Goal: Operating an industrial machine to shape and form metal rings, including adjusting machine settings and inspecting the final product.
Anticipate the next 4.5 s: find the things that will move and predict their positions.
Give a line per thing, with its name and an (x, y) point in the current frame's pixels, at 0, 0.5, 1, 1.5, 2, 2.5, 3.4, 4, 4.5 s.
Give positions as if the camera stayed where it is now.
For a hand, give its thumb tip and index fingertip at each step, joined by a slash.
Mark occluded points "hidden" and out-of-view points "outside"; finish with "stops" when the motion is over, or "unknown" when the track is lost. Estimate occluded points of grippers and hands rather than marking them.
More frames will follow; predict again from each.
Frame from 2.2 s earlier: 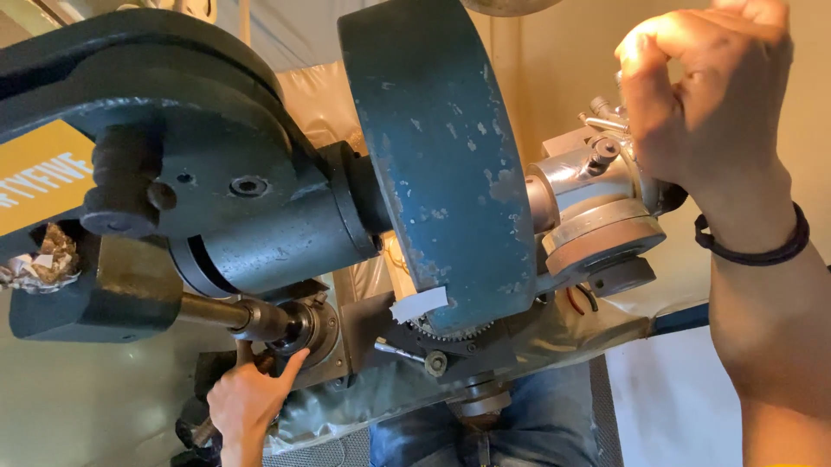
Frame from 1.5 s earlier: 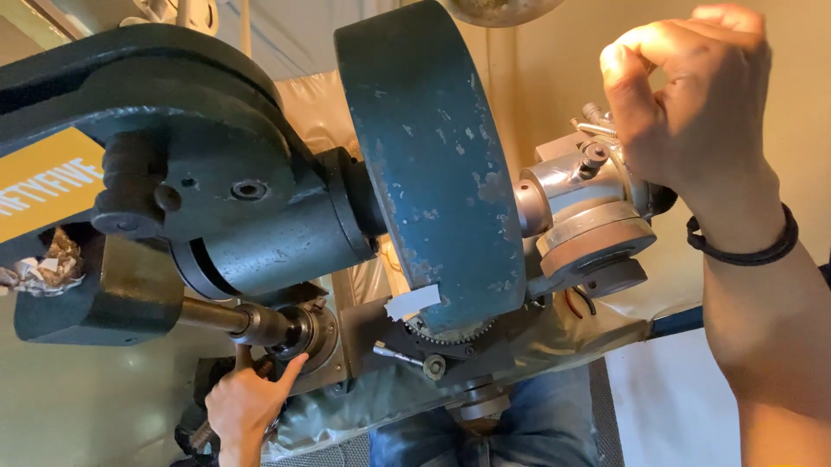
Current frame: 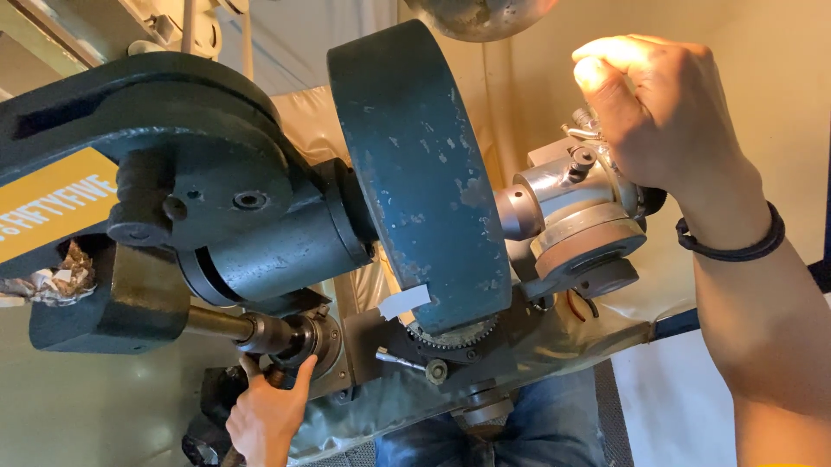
knurled steel lever handle: (241, 438) (222, 424) (231, 430) (235, 431) (239, 431) (224, 423) (224, 423) (240, 432) (220, 418)
left hand: (311, 356)/(257, 376) (305, 367)/(259, 390) (309, 359)/(252, 365) (308, 361)/(256, 378) (310, 357)/(256, 369) (305, 364)/(262, 382) (306, 366)/(266, 402) (311, 356)/(256, 375) (303, 368)/(258, 380)
right hand: (597, 69)/(640, 98) (605, 71)/(638, 105) (598, 68)/(637, 100) (603, 68)/(620, 105) (602, 67)/(639, 103) (605, 66)/(638, 107) (600, 67)/(624, 108) (601, 66)/(639, 103) (609, 72)/(633, 113)

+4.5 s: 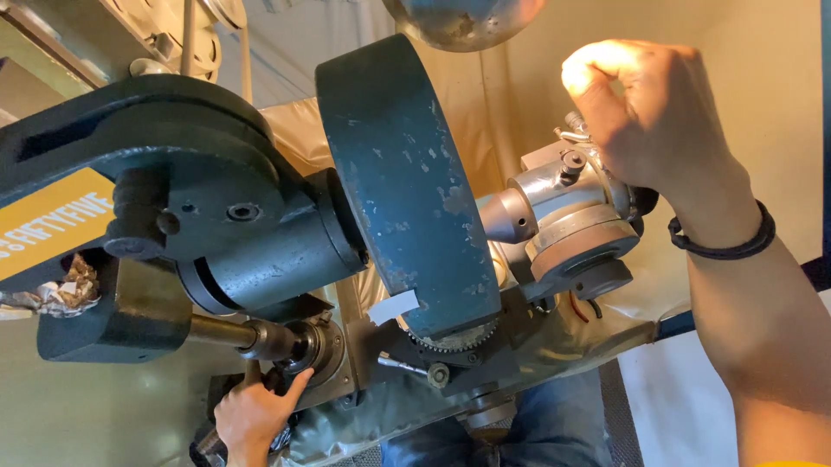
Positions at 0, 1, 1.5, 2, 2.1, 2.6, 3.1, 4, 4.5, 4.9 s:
left hand: (306, 373)/(262, 386) (307, 369)/(264, 377) (308, 369)/(272, 410) (309, 368)/(275, 416) (308, 367)/(274, 405) (309, 369)/(270, 404) (310, 369)/(271, 383) (311, 366)/(275, 414) (310, 367)/(273, 404) (310, 368)/(274, 419)
right hand: (593, 74)/(619, 113) (593, 70)/(629, 104) (589, 70)/(618, 105) (591, 70)/(606, 100) (591, 71)/(620, 105) (589, 71)/(607, 101) (588, 68)/(625, 110) (592, 65)/(568, 69) stops

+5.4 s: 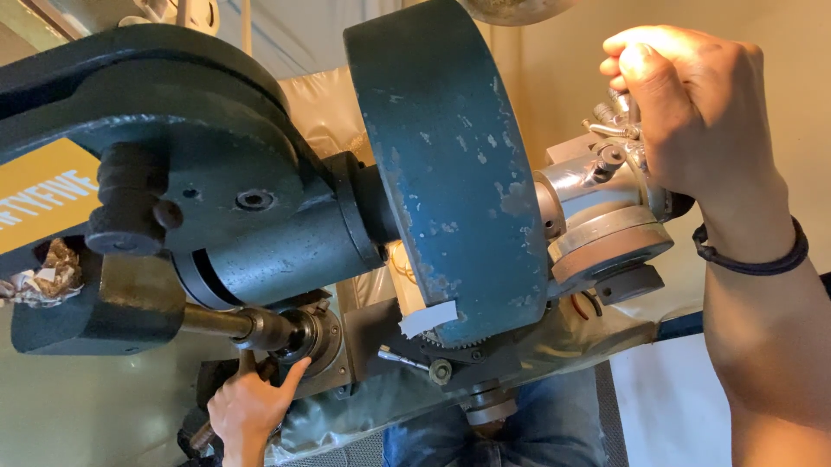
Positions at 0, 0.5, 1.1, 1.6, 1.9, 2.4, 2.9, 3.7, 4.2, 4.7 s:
knurled steel lever handle: (219, 416) (225, 423) (226, 425) (214, 407) (213, 408) (224, 424) (232, 431) (224, 402) (218, 383) (218, 383)
left hand: (305, 359)/(267, 408) (306, 357)/(269, 403) (307, 357)/(268, 399) (301, 364)/(252, 364) (302, 363)/(254, 363) (306, 358)/(268, 399) (309, 356)/(272, 399) (261, 371)/(211, 329) unknown
right hand: (640, 55)/(606, 62) (641, 54)/(606, 60) (637, 57)/(606, 60) (657, 49)/(627, 81) (637, 59)/(609, 73) (637, 57)/(609, 71) (636, 58)/(607, 71) (635, 46)/(607, 42) (708, 57)/(664, 65) (682, 130)/(725, 161)

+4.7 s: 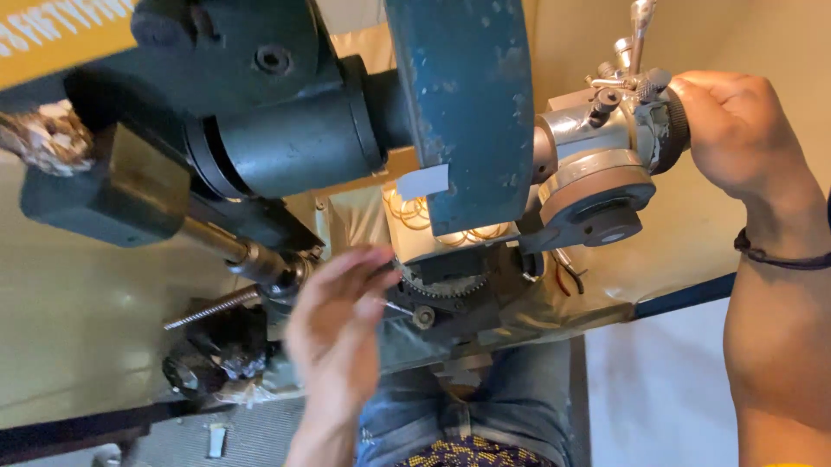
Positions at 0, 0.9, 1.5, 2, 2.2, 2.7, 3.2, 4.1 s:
left hand: (362, 299)/(350, 251) (499, 212)/(478, 197) (525, 137)/(536, 123) (514, 134)/(537, 114) (515, 154)/(526, 136) (426, 168)/(432, 143) (419, 164)/(447, 150) (411, 170)/(434, 152)
right hand: (683, 91)/(719, 120) (681, 92)/(674, 115) (687, 101)/(685, 120) (712, 93)/(672, 101) (715, 121)/(708, 110) (785, 87)/(708, 36) (449, 205)/(453, 212) (444, 198)/(451, 207)

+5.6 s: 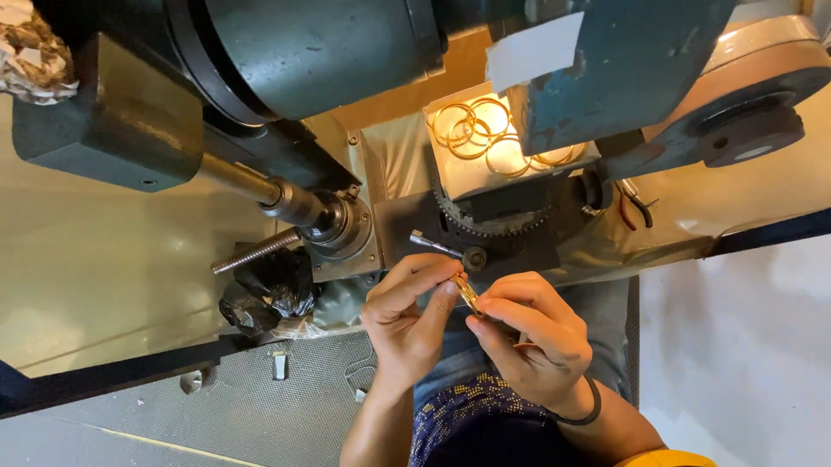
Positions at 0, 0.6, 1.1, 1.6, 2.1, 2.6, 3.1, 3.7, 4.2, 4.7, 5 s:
left hand: (456, 283)/(460, 270) (467, 289)/(468, 276) (462, 285)/(470, 274) (458, 289)/(462, 275) (454, 304)/(454, 292) (458, 305)/(455, 283) (447, 300)/(448, 287) (449, 297)/(450, 284) (447, 304)/(444, 292) (445, 304)/(449, 297) (449, 309)/(452, 303)
right hand: (472, 316)/(481, 305) (480, 328)/(488, 313) (479, 330)/(486, 313) (485, 322)/(490, 309) (487, 316)/(490, 299) (491, 313)/(495, 300) (486, 312)/(491, 298) (482, 313)/(486, 301) (485, 305)/(484, 294) (479, 317)/(486, 295) (481, 317)/(484, 309)

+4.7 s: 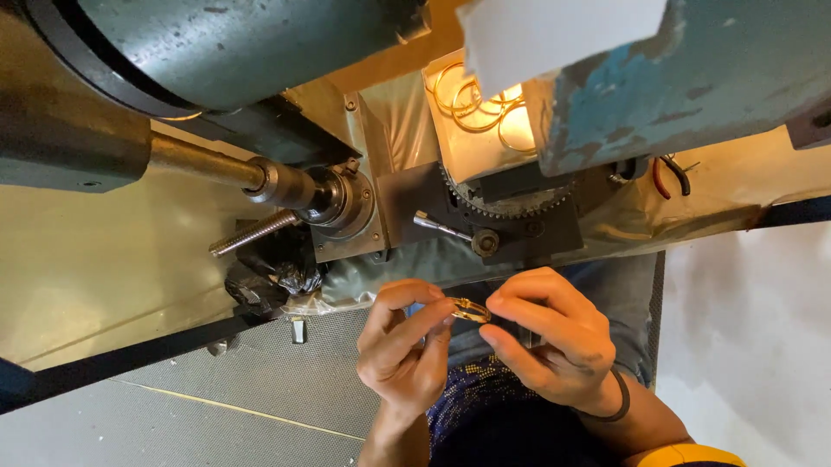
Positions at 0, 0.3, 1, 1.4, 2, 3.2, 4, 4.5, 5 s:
gold ring: (467, 310) (468, 310) (471, 308) (463, 303) (462, 305) (452, 302) (416, 255) (430, 268) (430, 268)
left hand: (447, 309)/(451, 306) (452, 314)/(454, 310) (455, 306)/(453, 297) (449, 306)/(442, 291) (450, 303)/(441, 288) (438, 307)/(423, 301) (409, 271)/(405, 259) (438, 156)/(432, 172) (462, 197)/(434, 219)
right hand: (485, 326)/(493, 303) (487, 325)/(491, 319) (482, 328)/(488, 315) (476, 326)/(480, 313) (472, 328)/(476, 316) (472, 312)/(467, 307) (471, 365)/(466, 342) (487, 350)/(481, 327) (514, 352)/(505, 332)

